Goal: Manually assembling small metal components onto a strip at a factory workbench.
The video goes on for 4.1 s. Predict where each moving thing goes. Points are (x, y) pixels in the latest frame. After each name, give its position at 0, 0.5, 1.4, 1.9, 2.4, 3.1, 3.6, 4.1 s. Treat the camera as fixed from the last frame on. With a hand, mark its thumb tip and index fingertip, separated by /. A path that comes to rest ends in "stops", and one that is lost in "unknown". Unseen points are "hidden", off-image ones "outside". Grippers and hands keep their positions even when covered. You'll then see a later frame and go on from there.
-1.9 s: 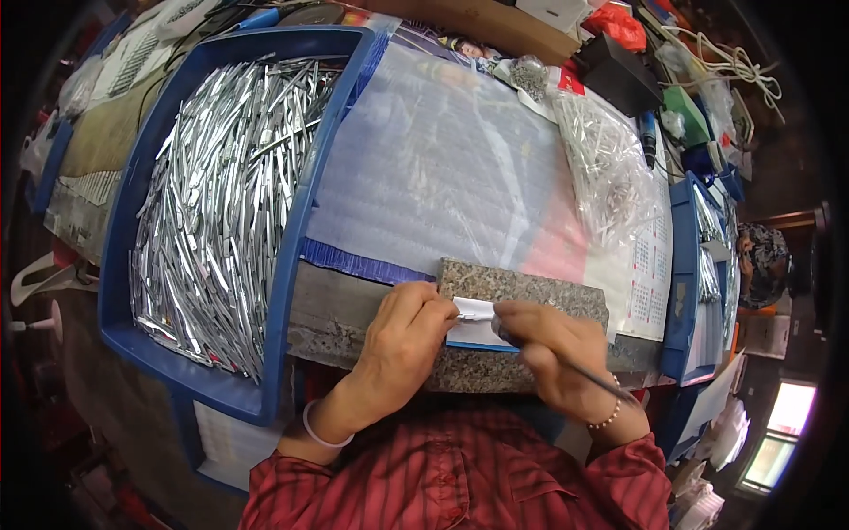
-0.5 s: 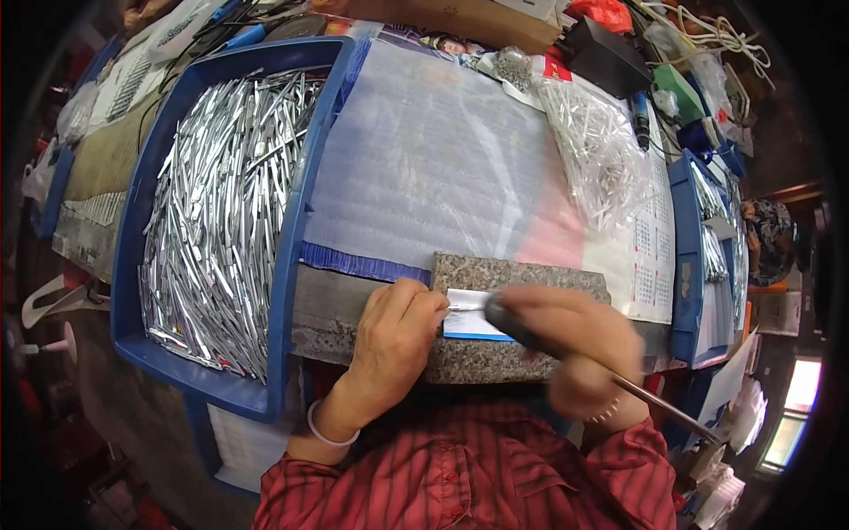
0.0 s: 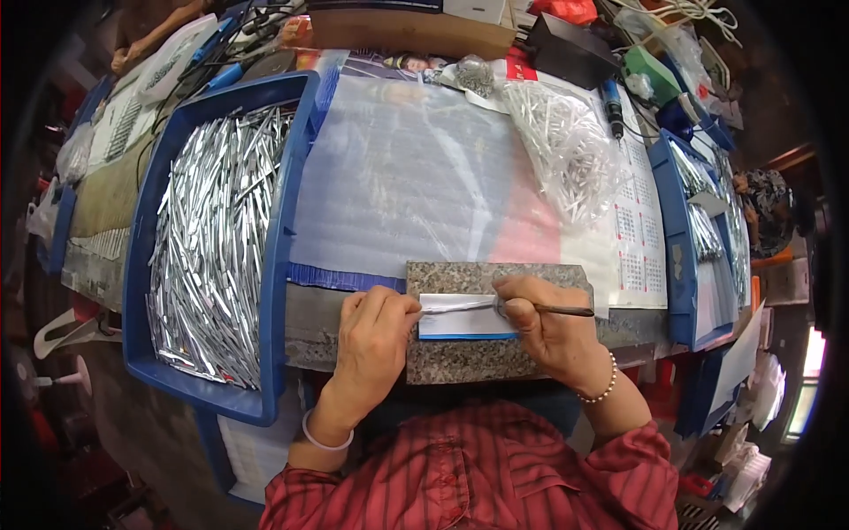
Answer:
small metal hammer: (541, 309) (575, 346) (539, 372) (468, 402) (431, 429) (440, 423) (446, 419) (439, 426)
thin silver metal strip: (458, 309) (479, 356) (460, 387) (295, 407) (215, 365) hidden hidden hidden
left hand: (417, 312)/(416, 305) (415, 367)/(417, 363) (425, 402)/(429, 389) (286, 426)/(290, 423) (212, 373)/(206, 368) unknown
right hand: (506, 302)/(511, 295) (550, 347)/(534, 326) (497, 382)/(489, 374) (438, 423)/(432, 414) (424, 436)/(417, 427) (441, 449)/(437, 432) (442, 431)/(431, 418) (442, 437)/(435, 423)

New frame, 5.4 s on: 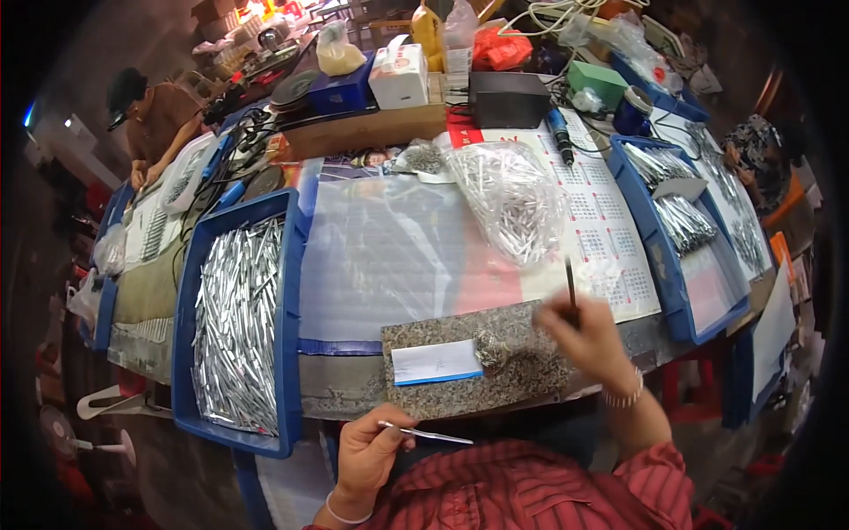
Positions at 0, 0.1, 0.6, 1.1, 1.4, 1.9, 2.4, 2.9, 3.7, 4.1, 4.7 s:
small metal hammer: (573, 299) (561, 238) (497, 219) (519, 210) (524, 199) (531, 299) (498, 403) (517, 433) (480, 476) (492, 473) (539, 364)
thin silver metal strip: (424, 433) (418, 433) (404, 436) (425, 441) (418, 444) (438, 446) (461, 440) (449, 434) (438, 431) (448, 430) (440, 354)
small white plastic sleeve: hidden hidden hidden hidden hidden hidden (469, 432) (459, 424) (439, 431) (455, 431) (453, 351)
left hand: (400, 430)/(411, 423) (395, 431)/(404, 422) (390, 431)/(399, 424) (406, 433)/(417, 425) (398, 434)/(407, 425) (418, 429)/(426, 417) (452, 428)/(463, 413) (436, 420)/(444, 412) (421, 419)/(435, 410) (438, 432)/(446, 425) (413, 367)/(411, 358)
right hand: (534, 331)/(534, 327) (541, 262)/(542, 257) (514, 241)/(519, 236) (535, 230)/(535, 229) (524, 226)/(524, 220) (514, 343)/(501, 310) (485, 447)/(477, 426) (480, 439)/(470, 424) (465, 457)/(448, 437) (489, 443)/(469, 430) (512, 363)/(495, 336)

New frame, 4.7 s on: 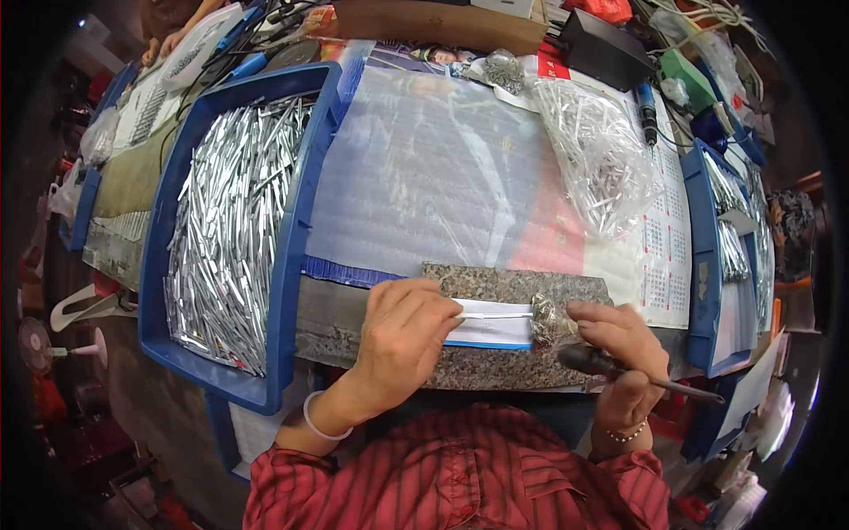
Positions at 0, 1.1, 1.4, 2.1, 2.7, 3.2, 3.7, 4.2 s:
small metal hammer: (630, 375) (564, 351) (527, 360) (548, 332) (500, 361) (596, 339) (595, 360) (575, 376)
thin silver metal strip: (491, 315) (478, 322) (462, 317) (465, 319) (446, 318) (479, 317) (497, 380) (486, 406)
small white plastic sleeve: (508, 315) (495, 322) hidden hidden hidden (502, 318) (521, 376) (509, 401)
left hand: (452, 322)/(455, 313) (444, 323)/(445, 311) (435, 324)/(442, 314) (435, 324)/(435, 312) (432, 323)/(433, 313) (426, 317)/(427, 309) (423, 386)/(425, 386) (428, 414)/(426, 414)
right hand: (608, 368)/(579, 321) (521, 342)/(524, 325) (472, 341)/(485, 326) (501, 321)/(495, 309) (453, 354)/(465, 324) (563, 326)/(548, 312) (576, 365)/(550, 353) (538, 389)/(524, 382)

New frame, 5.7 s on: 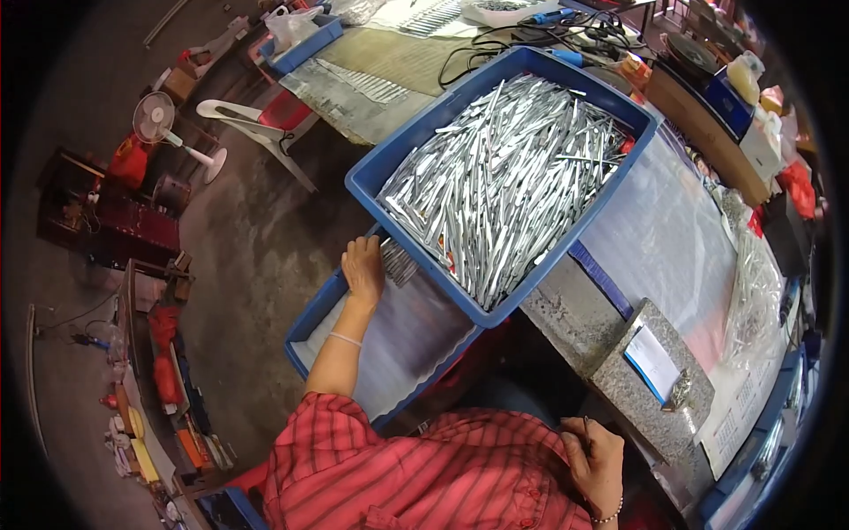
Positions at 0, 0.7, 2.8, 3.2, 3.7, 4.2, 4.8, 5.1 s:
small metal hammer: (588, 441) (558, 442) (652, 460) (756, 392) (744, 306) (771, 349) (753, 356) (711, 341)
thin silver metal strip: hidden hidden (639, 408) (614, 411) (588, 402) (605, 433) (606, 461) (590, 446)
left hand: (378, 250)/(377, 243) (411, 222)/(417, 206) (641, 389)/(654, 382) (609, 388)/(618, 387) (585, 379)/(592, 378) (609, 411)/(615, 413) (612, 443)/(619, 446) (599, 424)/(605, 426)
right hand: (568, 436)/(568, 425) (548, 445)/(550, 432) (630, 443)/(637, 437) (740, 387)/(742, 385) (739, 332)/(740, 329) (766, 332)/(770, 325) (749, 348)/(753, 343) (710, 365)/(712, 359)

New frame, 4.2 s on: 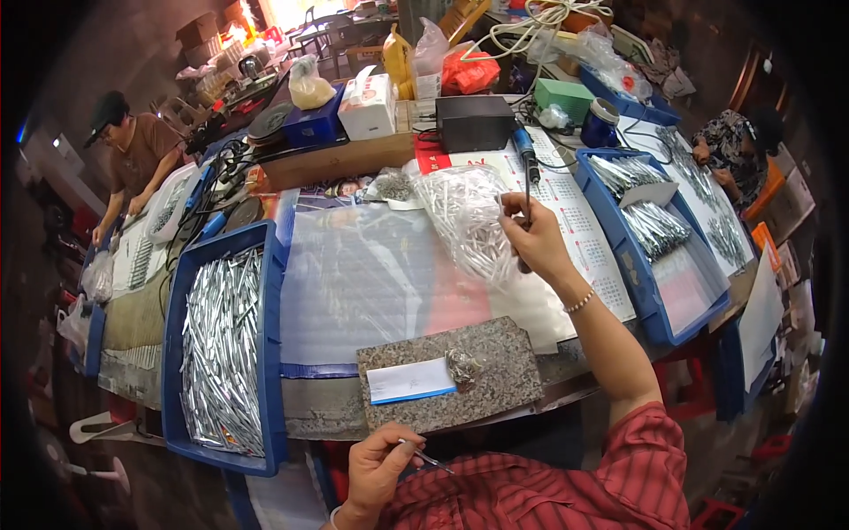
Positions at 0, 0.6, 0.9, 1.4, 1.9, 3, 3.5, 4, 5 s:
small metal hammer: (527, 219) (515, 247) (470, 288) (532, 330) (515, 443) (485, 486) (488, 493) (475, 461) (467, 368)
thin silver metal strip: (426, 457) (457, 467) (445, 465) (454, 467) (454, 452) (438, 449) (426, 439) (418, 423) (412, 378)
small white plastic sleeve: hidden (492, 304) (498, 313) (509, 331) (450, 439) (440, 450) (439, 443) (426, 423) (425, 375)
left hand: (408, 444)/(416, 440) (444, 454)/(455, 449) (430, 448)/(440, 443) (436, 446)/(447, 440) (423, 431)/(436, 420) (419, 438)/(433, 434) (410, 432)/(423, 426) (409, 432)/(414, 418) (387, 393)/(390, 377)
right hand: (503, 220)/(503, 210) (502, 250)/(501, 242) (491, 299)/(489, 293) (507, 342)/(497, 330) (476, 447)/(470, 438) (467, 468)/(447, 453) (466, 454)/(457, 447) (455, 427)/(438, 421) (427, 377)/(434, 368)

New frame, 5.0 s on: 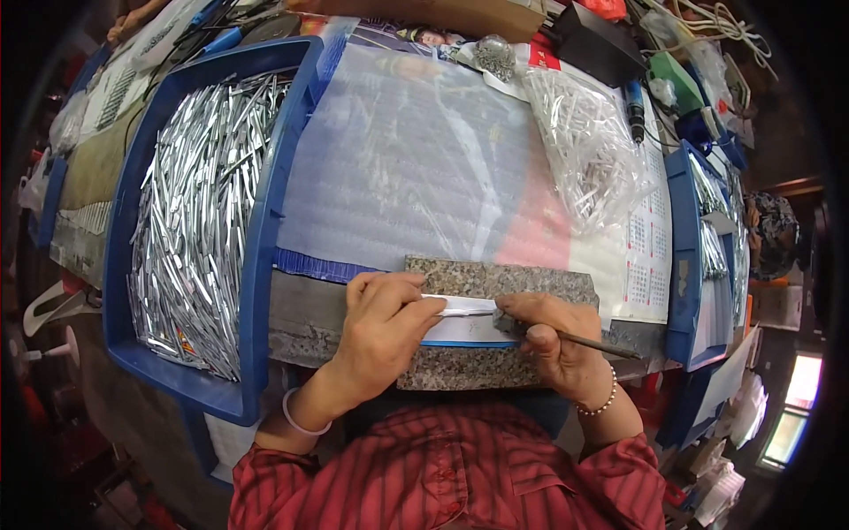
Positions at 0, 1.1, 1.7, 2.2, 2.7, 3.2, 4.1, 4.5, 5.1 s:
small metal hammer: (564, 337) (467, 360) (488, 318) (610, 351) (575, 349) (562, 381) (475, 409) (450, 433) (618, 338)
thin silver metal strip: (467, 313) hidden (438, 310) (461, 306) (476, 377) (469, 405) (226, 395) (197, 352) hidden
small white plastic sleeve: (482, 313) hidden hidden (484, 305) (500, 372) (491, 400) hidden hidden hidden
left hand: (425, 322)/(439, 305) (413, 321)/(413, 309) (415, 317)/(417, 308) (407, 312)/(408, 303) (405, 392)/(409, 392) (416, 416)/(418, 416) (233, 402)/(232, 398) (188, 358)/(190, 355) (376, 426)/(381, 411)
right hand: (512, 332)/(512, 315) (425, 346)/(451, 332) (453, 319)/(451, 300) (594, 336)/(569, 325) (559, 349)/(530, 345) (517, 393)/(514, 383) (441, 423)/(435, 414) (432, 438)/(427, 429) (574, 342)/(592, 315)

